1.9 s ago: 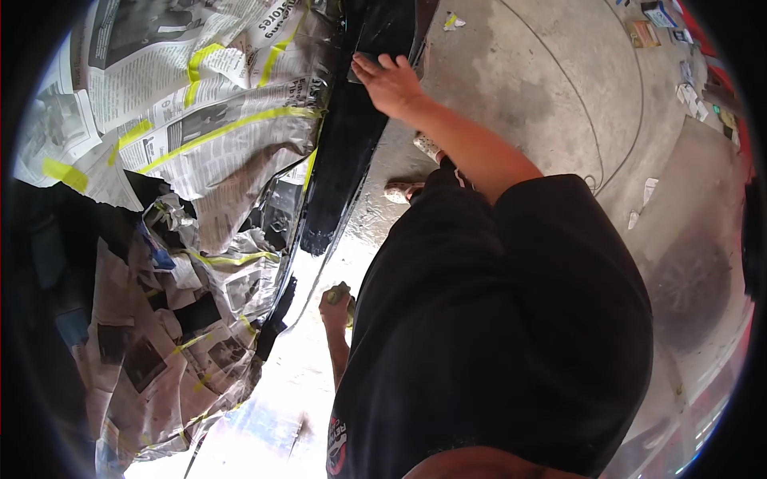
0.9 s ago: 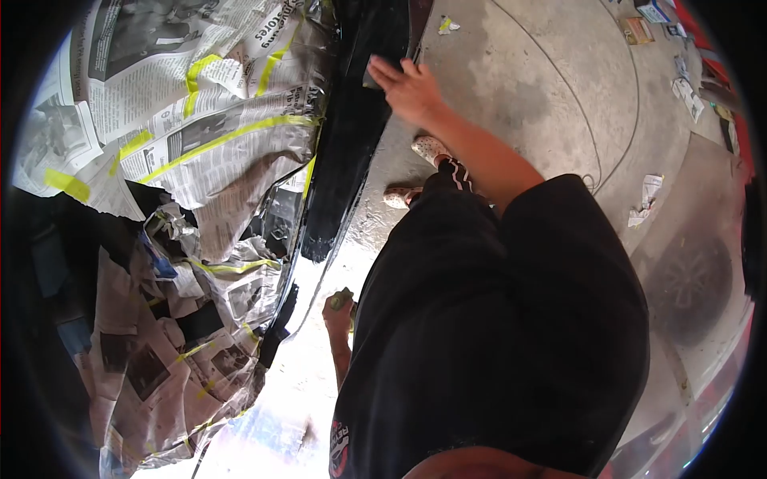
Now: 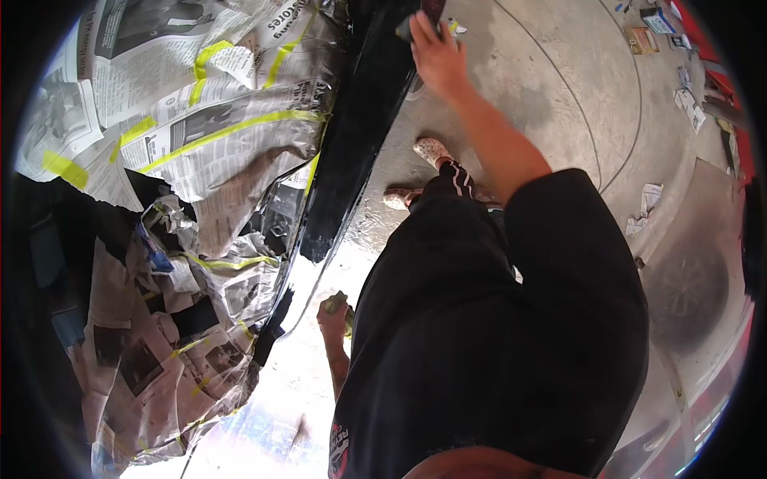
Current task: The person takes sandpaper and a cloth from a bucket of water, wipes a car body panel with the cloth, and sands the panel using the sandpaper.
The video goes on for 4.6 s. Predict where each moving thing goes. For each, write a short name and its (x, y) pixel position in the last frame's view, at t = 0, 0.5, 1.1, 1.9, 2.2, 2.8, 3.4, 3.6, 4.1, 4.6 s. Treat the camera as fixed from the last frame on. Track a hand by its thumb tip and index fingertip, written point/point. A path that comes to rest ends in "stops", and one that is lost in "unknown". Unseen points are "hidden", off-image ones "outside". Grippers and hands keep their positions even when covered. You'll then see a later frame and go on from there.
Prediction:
dark gray sandpaper: (410, 29) (414, 23) (407, 61) (389, 96) (408, 56) (382, 84) (353, 142) (358, 138) (339, 175) (324, 196)
yellow-green cloth: (339, 307) (338, 301) (344, 307) (339, 303) (340, 301) (339, 298) (343, 298) (336, 296) (342, 301) (326, 326)
left hand: (347, 303)/(337, 297) (344, 300)/(335, 293) (350, 304)/(340, 299) (347, 298)/(337, 293) (346, 297)/(335, 292) (345, 291)/(336, 287) (349, 293)/(340, 288) (344, 291)/(334, 286) (350, 295)/(340, 290) (332, 323)/(325, 318)
right hand: (414, 50)/(412, 21) (427, 41)/(411, 13) (421, 74)/(407, 49) (408, 113)/(387, 89) (430, 72)/(404, 49) (396, 99)/(382, 76) (361, 157)/(346, 142) (369, 144)/(350, 132) (349, 186)/(331, 173) (333, 207)/(319, 192)

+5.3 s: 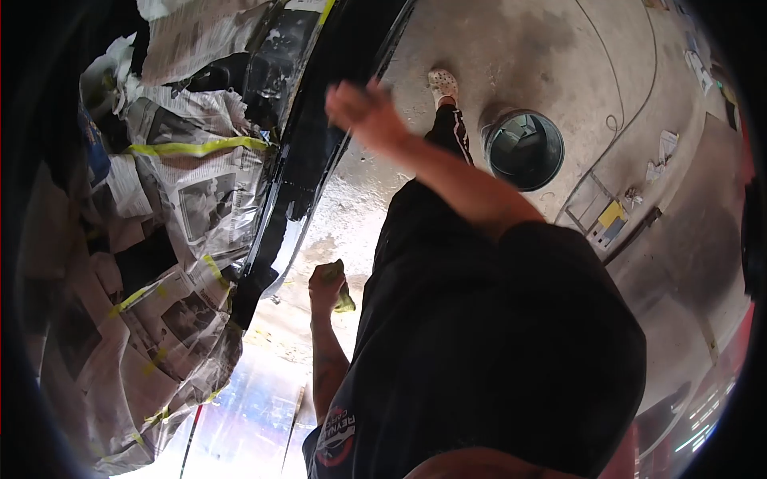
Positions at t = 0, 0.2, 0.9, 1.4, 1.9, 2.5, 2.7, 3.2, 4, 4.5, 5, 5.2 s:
dark gray sandpaper: (342, 104) (353, 77) (361, 37) (384, 15) (388, 8) outside outside outside outside (386, 45) (467, 34) (460, 29)
yellow-green cloth: (337, 280) (314, 262) (306, 220) (294, 169) (322, 137) (354, 108) (363, 93) (376, 73) (372, 76) (338, 167) (324, 222) (325, 218)
left hand: (342, 275)/(333, 265) (325, 259)/(314, 251) (315, 216)/(301, 212) (307, 161)/(292, 159) (337, 140)/(320, 123) (362, 120)/(352, 92) (369, 103)/(361, 77) (382, 89)/(376, 62) (378, 91)/(371, 62) (345, 182)/(337, 158) (331, 234)/(324, 212) (333, 230)/(326, 208)
right hand: (344, 118)/(329, 104) (377, 88)/(343, 75) (373, 62)/(353, 38) (403, 25)/outside (399, 28)/(384, 2) outside outside outside outside (366, 67)/(394, 37) (497, 36)/(470, 22) (464, 29)/(454, 24)

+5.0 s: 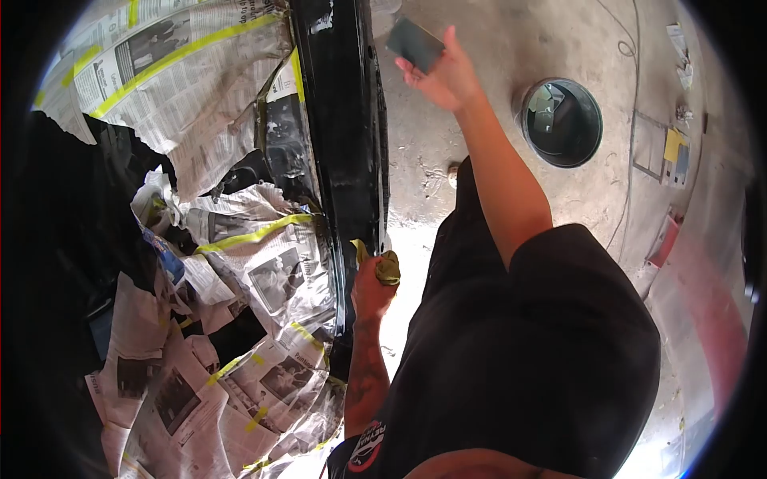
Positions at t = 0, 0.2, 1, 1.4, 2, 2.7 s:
dark gray sandpaper: (415, 44) (405, 44) (368, 129) (370, 137) (368, 95) outside
yellow-green cloth: (385, 267) (384, 263) (385, 252) (380, 234) (387, 231) (390, 200)
left hand: (395, 276)/(382, 258) (395, 272)/(382, 254) (394, 262)/(383, 241) (391, 242)/(377, 220) (396, 241)/(384, 218) (403, 208)/(385, 185)
right hand: (438, 29)/(410, 32) (404, 42)/(401, 41) (356, 157)/(360, 117) (363, 166)/(361, 127) (352, 111)/(367, 75) outside

